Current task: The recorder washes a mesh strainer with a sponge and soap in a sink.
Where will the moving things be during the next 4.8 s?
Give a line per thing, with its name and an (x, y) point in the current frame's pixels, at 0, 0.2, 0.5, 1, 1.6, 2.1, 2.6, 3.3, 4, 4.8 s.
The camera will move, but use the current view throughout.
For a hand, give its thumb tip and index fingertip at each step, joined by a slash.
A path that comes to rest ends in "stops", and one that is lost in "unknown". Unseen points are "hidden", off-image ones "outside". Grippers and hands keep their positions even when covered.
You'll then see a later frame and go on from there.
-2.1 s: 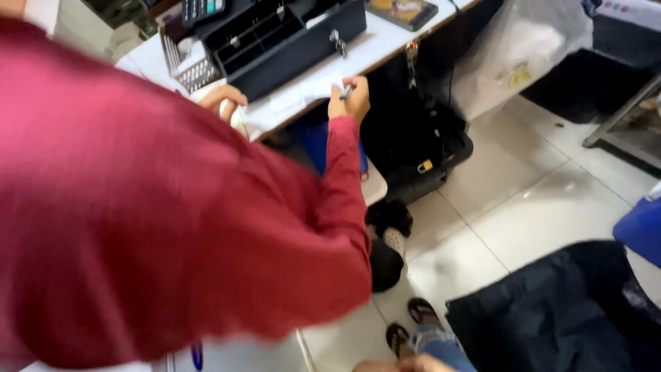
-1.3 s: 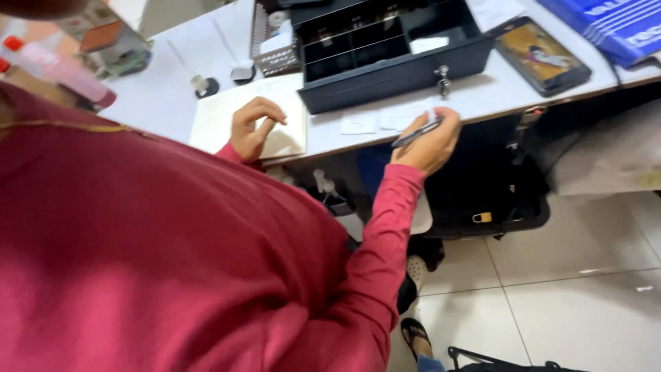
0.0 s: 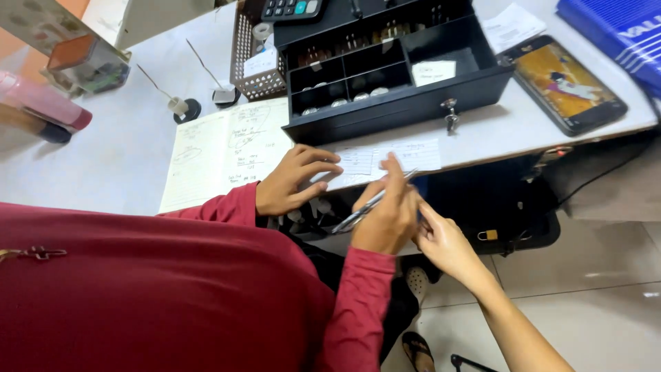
left hand: (322, 189)/(336, 172) (321, 187)/(334, 171) (305, 173)/(318, 169) (296, 174)/(305, 174) (310, 183)/(332, 165) (313, 180)/(330, 167) (315, 180)/(329, 169) (314, 183)/(330, 171) (315, 184)/(331, 170) (320, 233)/(328, 219)
right hand: (386, 178)/(392, 153) (408, 173)/(409, 152) (366, 191)/(388, 168) (343, 189)/(347, 169) (395, 228)/(403, 181) (428, 208)/(444, 158) (441, 210)/(461, 162) (319, 188)/(325, 179) (325, 191)/(334, 178) (304, 216)/(317, 201)

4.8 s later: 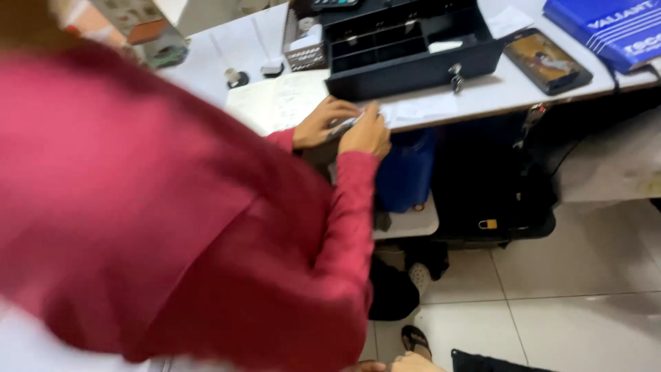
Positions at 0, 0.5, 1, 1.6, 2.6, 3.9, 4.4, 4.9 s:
left hand: (351, 168)/(358, 156) outside outside unknown
right hand: (341, 147)/(352, 135) outside outside unknown

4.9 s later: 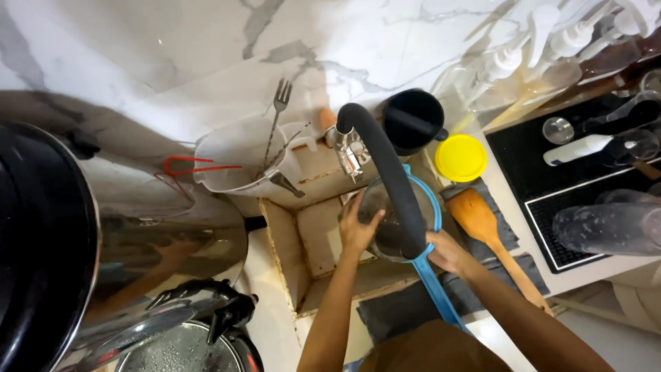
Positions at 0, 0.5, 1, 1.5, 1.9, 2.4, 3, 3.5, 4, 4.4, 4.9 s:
blue mesh strainer: (399, 217) (394, 218) (402, 225) (418, 242) (429, 245) (426, 242) (425, 249) (433, 242) (435, 249) (451, 236) (468, 245)
clear plastic container: hidden hidden (358, 224) (358, 224) (358, 224) (358, 224) (358, 224) (358, 224) (358, 224) (358, 224) (372, 213)
left hand: (382, 213)/(361, 189) (370, 205)/(359, 193) (404, 244)/(388, 212) (407, 249)/(392, 225) (414, 244)/(404, 237) (392, 245)/(390, 238) (416, 256)/(400, 236) (396, 244)/(396, 234) (431, 263)/(411, 234) (372, 235)/(373, 224) (365, 238)/(366, 238)
right hand: (416, 234)/(405, 230) (402, 234)/(394, 223) (415, 238)/(405, 227) (425, 244)/(416, 237) (432, 255)/(423, 236) (435, 253)/(428, 234) (434, 254)/(424, 233) (450, 251)/(435, 234) (443, 256)/(432, 241) (463, 255)/(457, 240) (481, 266)/(474, 251)

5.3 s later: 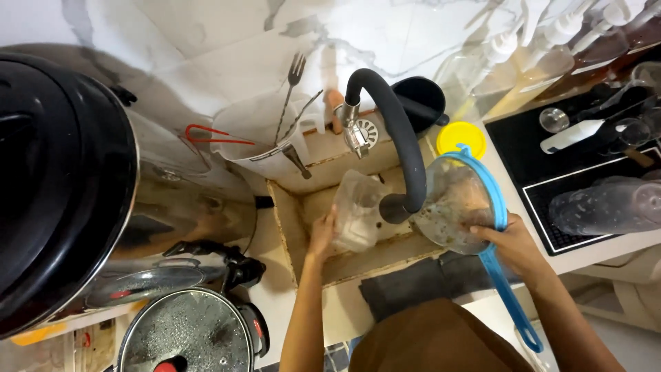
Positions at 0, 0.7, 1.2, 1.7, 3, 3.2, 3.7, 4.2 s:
blue mesh strainer: (461, 204) (461, 213) (448, 214) (444, 214) (444, 212) (430, 210) (354, 215) (337, 274)
left hand: (336, 210)/(337, 226) (354, 228)/(354, 215) (351, 234)/(341, 221) (355, 239)/(350, 208) (355, 213)/(359, 214) (342, 216)/(346, 216) (324, 235)/(323, 228) (303, 307)/(313, 284)
right hand: (474, 233)/(467, 219) (469, 240)/(462, 228) (457, 240)/(450, 229) (455, 239)/(448, 229) (454, 238)/(446, 228) (437, 233)/(430, 223) (370, 246)/(366, 226) (324, 333)/(311, 323)

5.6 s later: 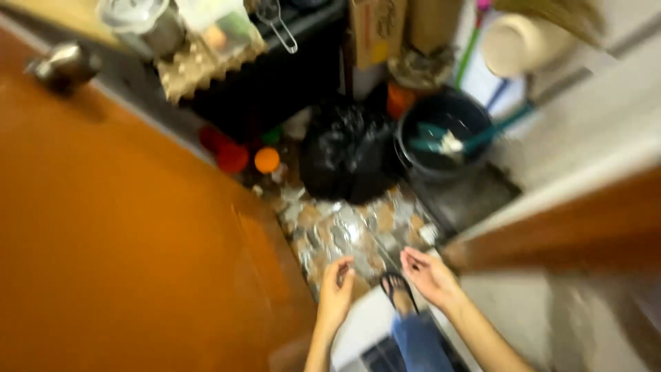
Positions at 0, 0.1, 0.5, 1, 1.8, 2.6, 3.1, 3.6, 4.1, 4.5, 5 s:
left hand: (352, 269)/(350, 258) (346, 231)/(345, 223) (357, 164)/(358, 158) (354, 135)/(346, 130) (341, 156)/(321, 147) (357, 175)/(342, 159) (365, 323)/(360, 301) outside unknown
right hand: (415, 249)/(408, 247) (406, 220)/(400, 219) (387, 148)/(391, 142) (372, 171)/(371, 169) (355, 156)/(356, 141) (383, 159)/(391, 141) (374, 370)/(375, 338) outside unknown

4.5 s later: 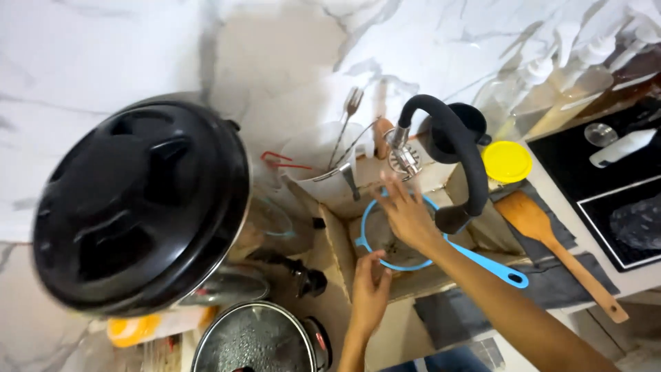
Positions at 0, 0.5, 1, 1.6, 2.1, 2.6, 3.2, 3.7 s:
yellow dish soap tub: (506, 163) (506, 163) (497, 155) (447, 208) (459, 195) (477, 204) (474, 187) (472, 194)
black gooseneck faucet: (459, 137) (426, 146) (432, 145) stops
left hand: (389, 270)/(383, 253) (410, 206)/(415, 207) (417, 225)/(416, 223) (445, 201)/(446, 199) (467, 192)/(448, 180) (486, 199)/(471, 181) (483, 181)/(461, 173) (470, 184)/(462, 177)
right hand: (396, 210)/(386, 192) (422, 222)/(419, 216) (486, 172)/(498, 137) (460, 200)/(454, 189) (476, 190)/(469, 166) (493, 210)/(477, 180) (492, 176)/(485, 169) (484, 179)/(472, 164)

